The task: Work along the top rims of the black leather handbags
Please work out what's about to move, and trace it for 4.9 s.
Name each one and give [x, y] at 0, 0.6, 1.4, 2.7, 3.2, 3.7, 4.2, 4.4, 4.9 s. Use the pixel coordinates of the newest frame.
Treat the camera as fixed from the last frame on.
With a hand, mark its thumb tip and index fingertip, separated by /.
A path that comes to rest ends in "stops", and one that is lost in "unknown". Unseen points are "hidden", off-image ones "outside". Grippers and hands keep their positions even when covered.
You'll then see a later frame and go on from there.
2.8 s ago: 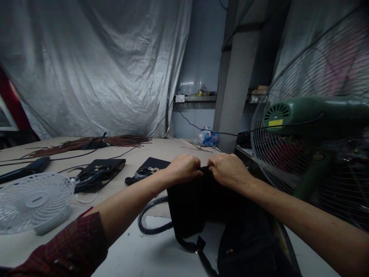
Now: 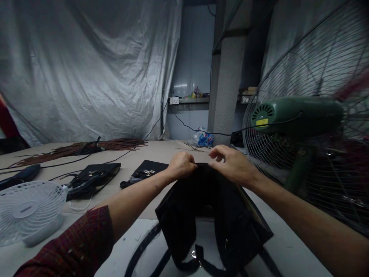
black leather handbag: [209, 212] [196, 201] [193, 203] [188, 206] [188, 205] [189, 205] [194, 205] stops
left hand: [195, 166]/[193, 168] [177, 173]/[178, 157] [195, 164]/[193, 164] [193, 164]/[191, 166] [193, 164]/[192, 166] [194, 166]/[192, 166] [180, 174]/[179, 163] [183, 170]/[180, 164] [183, 171]/[181, 163]
right hand: [213, 162]/[211, 159] [229, 179]/[234, 169] [229, 179]/[228, 173] [218, 170]/[216, 170] [209, 167]/[207, 168] [200, 165]/[196, 164] [201, 165]/[199, 165] [201, 165]/[199, 165] [191, 163]/[191, 165]

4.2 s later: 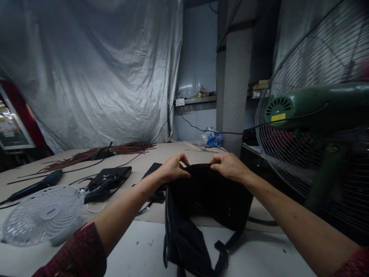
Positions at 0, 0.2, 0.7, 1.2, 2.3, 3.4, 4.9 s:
black leather handbag: [206, 209] [207, 209] [207, 209] [212, 211] stops
left hand: [190, 177]/[189, 165] [193, 173]/[190, 166] [193, 174]/[191, 165] [185, 175]/[188, 169] [191, 170]/[193, 169] [197, 168]/[196, 167] [202, 176]/[208, 173]
right hand: [212, 166]/[210, 167] [212, 167]/[209, 167] [201, 165]/[201, 167] [211, 169]/[206, 168] [202, 165]/[200, 163] [214, 152]/[213, 163] [220, 172]/[216, 173]

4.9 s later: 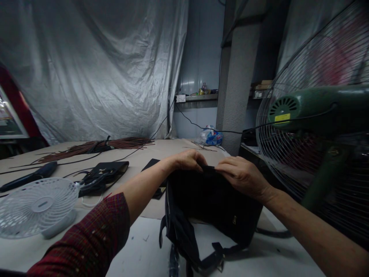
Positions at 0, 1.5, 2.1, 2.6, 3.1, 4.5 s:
black leather handbag: [211, 212] [210, 212] [209, 212] [206, 212] [206, 213] [200, 210]
left hand: [201, 173]/[208, 172] [205, 171]/[207, 170] [207, 171]/[209, 170] [206, 169]/[209, 167] [206, 168]/[206, 172] [200, 168]/[200, 170]
right hand: [220, 171]/[217, 172] [214, 167]/[215, 170] [215, 168]/[216, 171] [217, 168]/[219, 171] [218, 169]/[219, 173] [212, 170]/[212, 173]

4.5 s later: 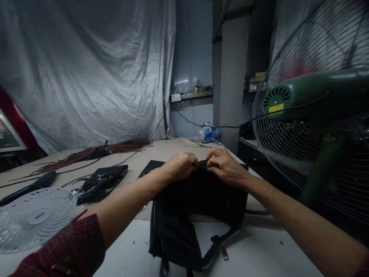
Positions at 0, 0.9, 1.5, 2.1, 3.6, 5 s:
left hand: [196, 167]/[197, 169] [193, 166]/[192, 164] [190, 165]/[190, 165] [189, 163]/[189, 162] [192, 166]/[191, 158] [193, 161]/[192, 163]
right hand: [209, 168]/[208, 171] [205, 163]/[207, 166] [205, 161]/[207, 162] [205, 161]/[206, 159] [199, 162]/[198, 164] [210, 155]/[212, 160]

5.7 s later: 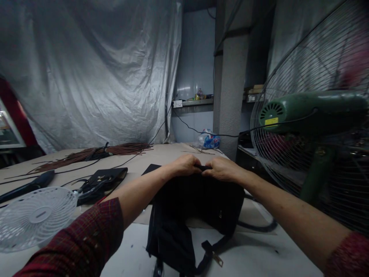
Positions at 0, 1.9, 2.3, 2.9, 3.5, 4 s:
black leather handbag: [195, 212] [219, 212] [189, 218] [192, 240] [211, 242] [199, 243]
left hand: [201, 173]/[200, 174] [192, 191]/[198, 191] [172, 172]/[175, 175] [187, 209]/[187, 201] [184, 205]/[181, 202] [182, 202]/[180, 197]

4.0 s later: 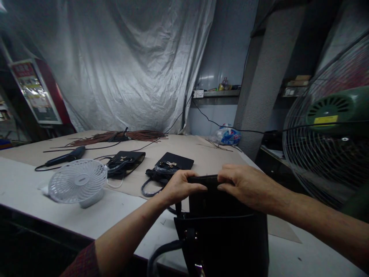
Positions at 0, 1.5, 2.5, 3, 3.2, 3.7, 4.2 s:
black leather handbag: [224, 229] [229, 228] [223, 231] [225, 219] [237, 226] [229, 225] [227, 225]
left hand: [207, 190]/[203, 185] [220, 183]/[222, 179] [227, 177]/[226, 175] [208, 177]/[206, 176] [206, 184]/[207, 180] [209, 186]/[211, 181] [211, 186]/[212, 182]
right hand: [222, 185]/[225, 188] [239, 180]/[242, 186] [220, 198]/[221, 195] [243, 261]/[240, 265] [274, 214]/[260, 212] [230, 178]/[227, 175] [234, 171]/[234, 176]

